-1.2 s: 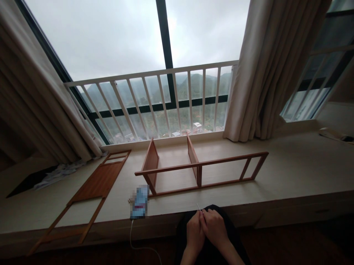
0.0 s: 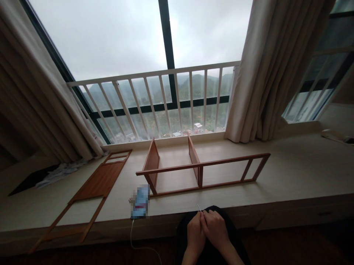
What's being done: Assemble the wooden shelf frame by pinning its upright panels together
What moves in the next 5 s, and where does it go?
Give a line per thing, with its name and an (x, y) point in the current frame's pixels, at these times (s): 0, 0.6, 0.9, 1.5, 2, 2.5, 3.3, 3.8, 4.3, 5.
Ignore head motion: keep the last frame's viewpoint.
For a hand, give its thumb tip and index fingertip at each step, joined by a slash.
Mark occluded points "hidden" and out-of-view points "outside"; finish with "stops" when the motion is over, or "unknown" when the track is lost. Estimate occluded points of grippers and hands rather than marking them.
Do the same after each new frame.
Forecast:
small metal hex key: (200, 209) (200, 209) (200, 210) (198, 201) (195, 185) (194, 180) (191, 195) (189, 195) stops
left hand: (203, 218)/(207, 220) (203, 219)/(207, 220) (203, 219)/(207, 220) (178, 205)/(178, 204) (153, 187)/(148, 186) (152, 184)/(151, 184) (116, 198)/(115, 195) (102, 205)/(104, 202) (109, 195)/(110, 191) (109, 194)/(109, 189)
right hand: (205, 214)/(204, 220) (205, 215)/(203, 221) (205, 215)/(203, 220) (204, 205)/(202, 209) (201, 186)/(197, 183) (200, 182)/(196, 179) (193, 191)/(193, 195) (194, 194)/(193, 194) unknown

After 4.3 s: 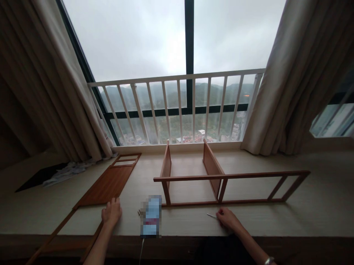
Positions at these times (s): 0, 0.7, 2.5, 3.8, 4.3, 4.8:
wooden shelf panel: (106, 185) (106, 185) (105, 190) (94, 185) (114, 141) (216, 185)
small metal hex key: (213, 216) (211, 215) (212, 212) (219, 218) (223, 223) hidden
left hand: (120, 205)/(121, 200) (119, 203)/(119, 197) (117, 203)/(118, 202) (94, 203)/(94, 199) (93, 206)/(82, 188) (213, 257)/(196, 222)

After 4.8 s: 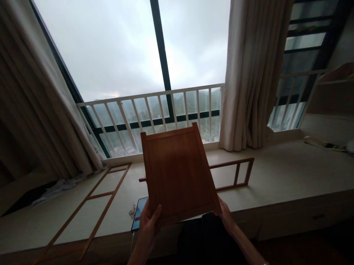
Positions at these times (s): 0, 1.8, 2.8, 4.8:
wooden shelf panel: (179, 174) (204, 220) (198, 200) (202, 234)
left hand: (160, 204)/(158, 194) (182, 242)/(180, 231) (175, 204)/(172, 196) unknown
right hand: (217, 196)/(210, 199) (229, 228)/(224, 221) (223, 209)/(220, 205) (219, 257)/(210, 238)

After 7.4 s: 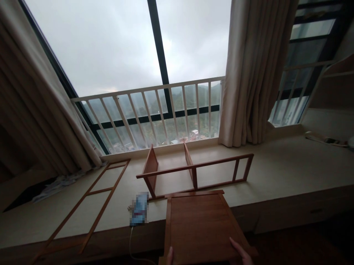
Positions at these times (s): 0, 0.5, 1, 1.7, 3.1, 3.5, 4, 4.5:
wooden shelf panel: (202, 226) (200, 225) (200, 225) (198, 222) (194, 219) (192, 216) (193, 223) (195, 220)

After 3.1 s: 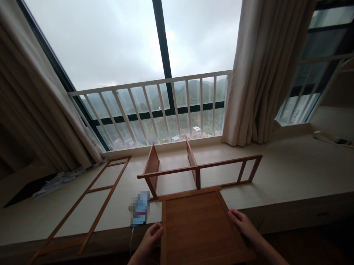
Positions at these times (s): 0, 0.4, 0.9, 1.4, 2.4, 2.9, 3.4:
wooden shelf panel: (199, 225) (197, 222) (198, 230) (200, 226) (198, 223) (208, 199) (212, 198)
left hand: (163, 227)/(165, 231) (161, 226)/(169, 220) (160, 231)/(164, 221) (162, 228)/(166, 219) (160, 226)/(165, 216) (169, 205)/(172, 201) (169, 192)/(173, 186)

